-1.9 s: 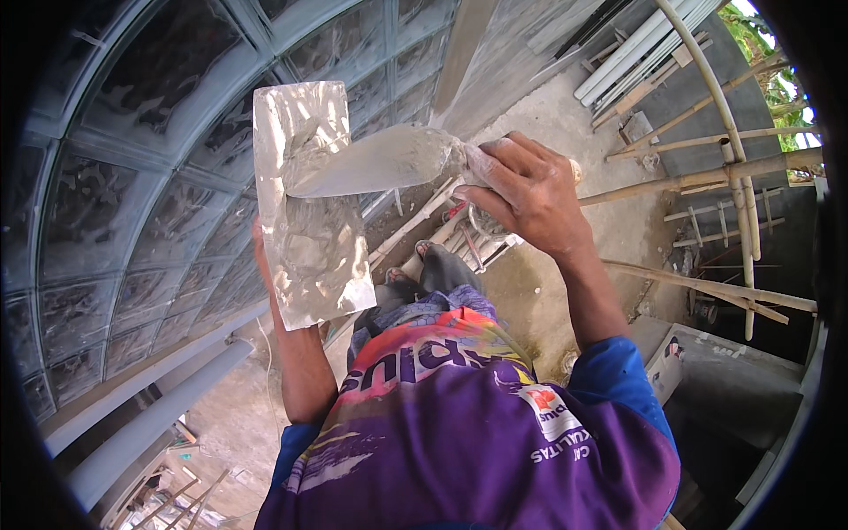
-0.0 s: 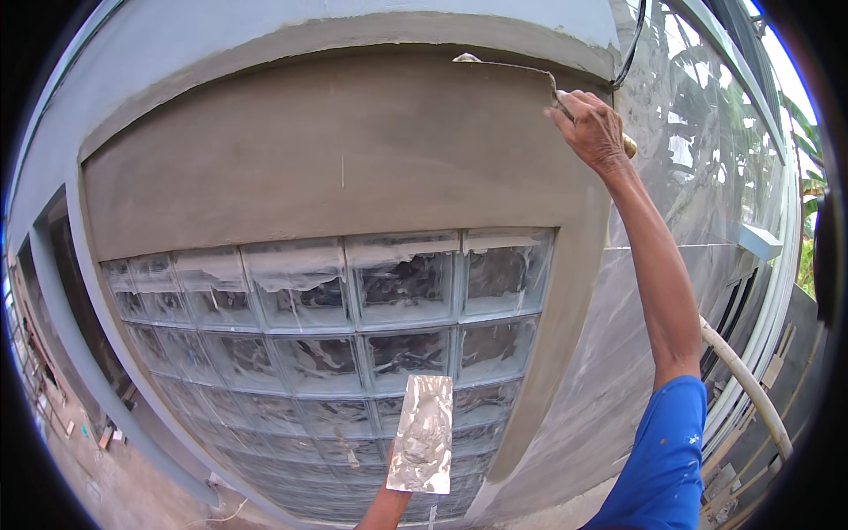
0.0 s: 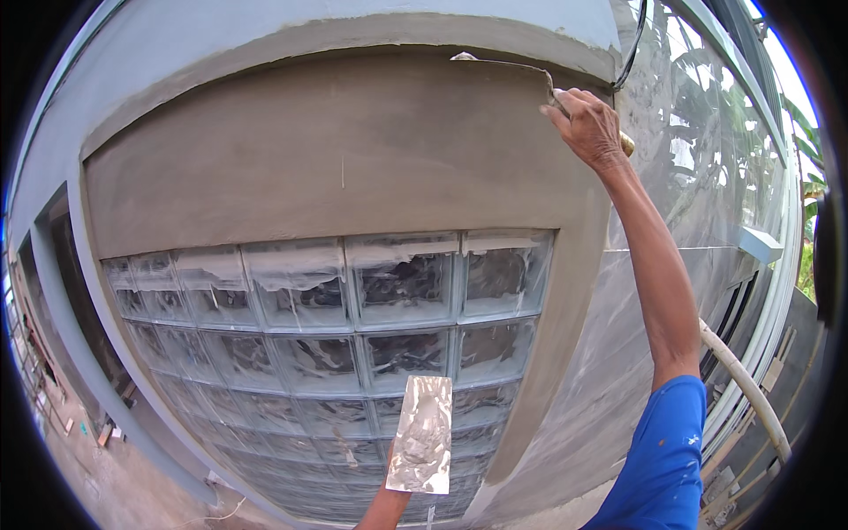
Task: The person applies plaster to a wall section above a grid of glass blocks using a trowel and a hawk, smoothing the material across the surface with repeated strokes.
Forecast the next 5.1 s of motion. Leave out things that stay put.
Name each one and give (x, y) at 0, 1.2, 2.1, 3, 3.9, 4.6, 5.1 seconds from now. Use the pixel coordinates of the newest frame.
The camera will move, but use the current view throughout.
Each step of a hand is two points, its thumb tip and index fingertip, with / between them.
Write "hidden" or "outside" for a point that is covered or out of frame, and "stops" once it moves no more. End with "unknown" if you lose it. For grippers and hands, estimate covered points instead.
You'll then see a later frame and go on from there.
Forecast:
pointed trowel with wooden handle: (519, 66) (532, 60) (499, 47) (490, 46) (540, 57) (539, 48) (466, 323)
rectangular metal plaster hawk: (421, 435) (434, 437) (420, 441) (413, 443) (411, 437) (404, 439) hidden
left hand: (402, 427)/(422, 413) (418, 426)/(435, 411) (404, 431)/(417, 414) (406, 432)/(412, 414) (407, 427)/(408, 406) (402, 425)/(406, 406) unknown
right hand: (547, 110)/(559, 101) (569, 97)/(578, 88) (533, 74)/(555, 75) (523, 70)/(547, 76) (577, 88)/(594, 97) (570, 73)/(594, 99) (526, 330)/(524, 346)

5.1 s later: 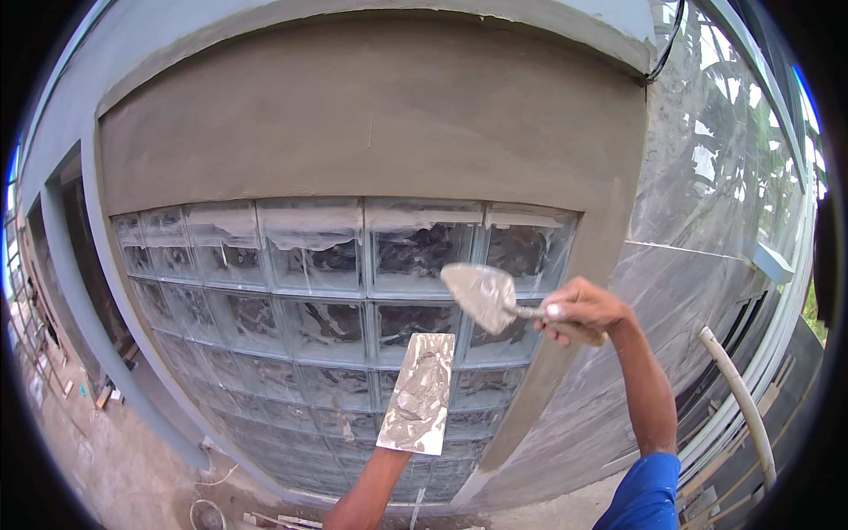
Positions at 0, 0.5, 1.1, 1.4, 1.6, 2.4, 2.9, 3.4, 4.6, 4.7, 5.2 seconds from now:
pointed trowel with wooden handle: (489, 297) (529, 336) (554, 24) (539, 18) (541, 20) (559, 251) (506, 371) (518, 358) (569, 278) (600, 206) (594, 46)
rectangular metal plaster hawk: hidden hidden (404, 404) (396, 405) (399, 405) (418, 381) (435, 367) (433, 377) (473, 405) (474, 404) (469, 398)
right hand: (551, 311)/(546, 328) (576, 348)/(579, 351) (595, 58)/(609, 59) (578, 49)/(594, 51) (578, 50)/(597, 54) (610, 288)/(614, 297) (559, 389)/(570, 383) (564, 385)/(570, 367) (589, 320)/(604, 307) (621, 261)/(635, 247) (621, 89)/(632, 83)

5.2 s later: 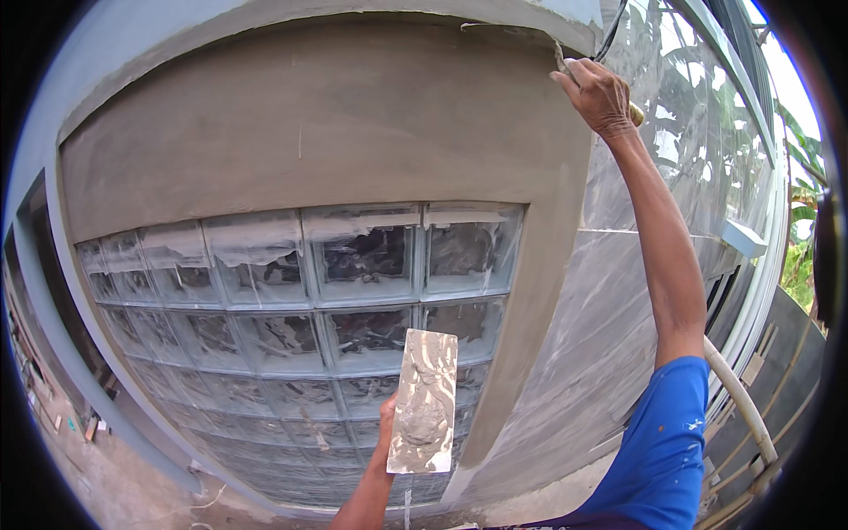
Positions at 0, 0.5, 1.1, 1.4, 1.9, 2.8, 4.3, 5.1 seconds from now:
pointed trowel with wooden handle: (526, 33) (515, 26) (539, 36) (506, 18) (509, 18) (479, 323) (499, 362) (474, 378)
rectangular metal plaster hawk: (424, 401) (430, 400) (428, 399) (429, 400) (428, 400) (423, 378) (427, 396) (414, 386)
left hand: (409, 394)/(424, 385) (413, 394)/(428, 387) (415, 391)/(431, 384) (415, 393)/(431, 386) (416, 393)/(431, 385) (404, 371)/(425, 363) (423, 390)/(429, 371) (411, 385)/(406, 363)
right hand: (557, 74)/(570, 68) (549, 57)/(566, 60) (576, 68)/(590, 63) (542, 48)/(561, 47) (545, 42)/(564, 42) (538, 326)/(538, 334) (532, 379)/(538, 365) (522, 408)/(528, 392)

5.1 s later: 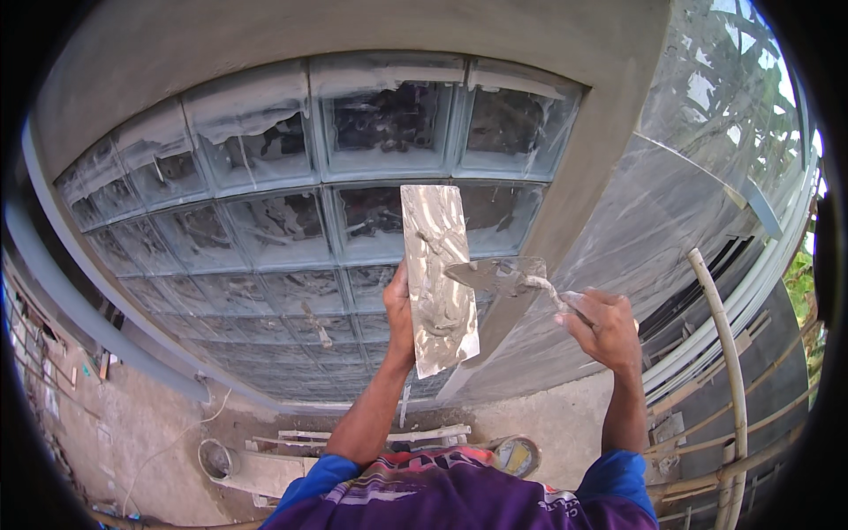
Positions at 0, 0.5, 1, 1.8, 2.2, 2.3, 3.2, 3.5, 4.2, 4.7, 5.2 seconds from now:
pointed trowel with wooden handle: (510, 276) (622, 140) outside outside outside outside (616, 39) (544, 214) (558, 251) (541, 229) (615, 115)
rectangular metal plaster hawk: (439, 280) (458, 298) (463, 298) (447, 298) (449, 301) (445, 300) (471, 259) (475, 232) (464, 243) (470, 259) (489, 275)
left hand: (436, 279)/(430, 251) (446, 292)/(454, 279) (454, 291)/(461, 274) (427, 291)/(439, 279) (430, 294)/(443, 282) (424, 293)/(438, 282) (448, 245)/(471, 227) (445, 225)/(471, 203) (441, 231)/(460, 222) (467, 252)/(468, 221) (485, 270)/(490, 243)
right hand: (561, 319)/(569, 301) (642, 195)/(661, 180) outside (688, 2)/(697, 2) outside outside (661, 104)/(667, 95) (567, 255)/(583, 239) (592, 280)/(608, 263) (571, 263)/(587, 247) (638, 171)/(654, 157)

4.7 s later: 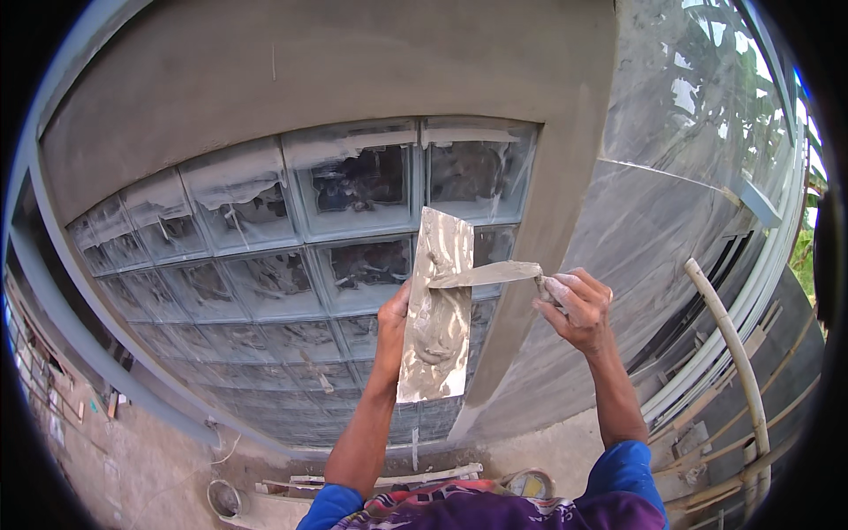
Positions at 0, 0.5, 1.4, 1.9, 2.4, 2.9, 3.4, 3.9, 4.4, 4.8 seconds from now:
pointed trowel with wooden handle: (504, 272) (565, 149) outside (648, 4) (503, 317) (519, 300) (483, 308) (533, 238) outside outside
rectangular metal plaster hawk: (436, 307) (457, 320) (451, 324) (446, 320) (438, 308) (422, 304) (433, 309) (457, 333) stops
left hand: (432, 301)/(433, 272) (451, 316)/(455, 290) (437, 312)/(450, 301) (430, 308)/(451, 302) (423, 298)/(440, 284) (411, 295)/(425, 283) (428, 302)/(433, 280) (453, 332)/(452, 299) (460, 331)/(463, 308) (457, 330)/(459, 308)
right hand: (538, 301)/(550, 283) (597, 199)/(610, 183) (631, 2)/(642, 2) (687, 58)/(693, 58) (561, 319)/(565, 327) (569, 330)/(571, 308) (536, 340)/(541, 317) (566, 276)/(575, 255) (642, 34)/(651, 26) outside

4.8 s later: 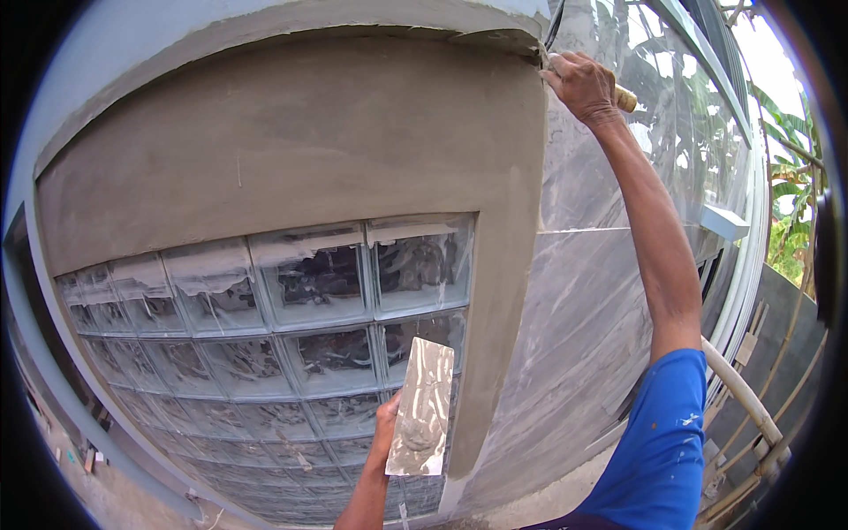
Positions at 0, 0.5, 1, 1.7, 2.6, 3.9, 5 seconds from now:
pointed trowel with wooden handle: (511, 40) (549, 45) (515, 25) (473, 17) (384, 16) (472, 26) (477, 24)
rectangular metal plaster hawk: (421, 408) (413, 410) (414, 412) (389, 420) (371, 422) (367, 421) (356, 427)
left hand: (420, 406)/(420, 387) (410, 406)/(412, 389) (413, 410)/(415, 391) (382, 411)/(393, 401) (363, 413)/(375, 403) (354, 409)/(367, 402) (343, 415)/(356, 408)
right hand: (547, 71)/(557, 67) (590, 77)/(599, 73) (564, 44)/(568, 46) (505, 26)/(515, 21) (400, 20)/(406, 9) (511, 53)/(529, 51) (510, 50)/(532, 58)

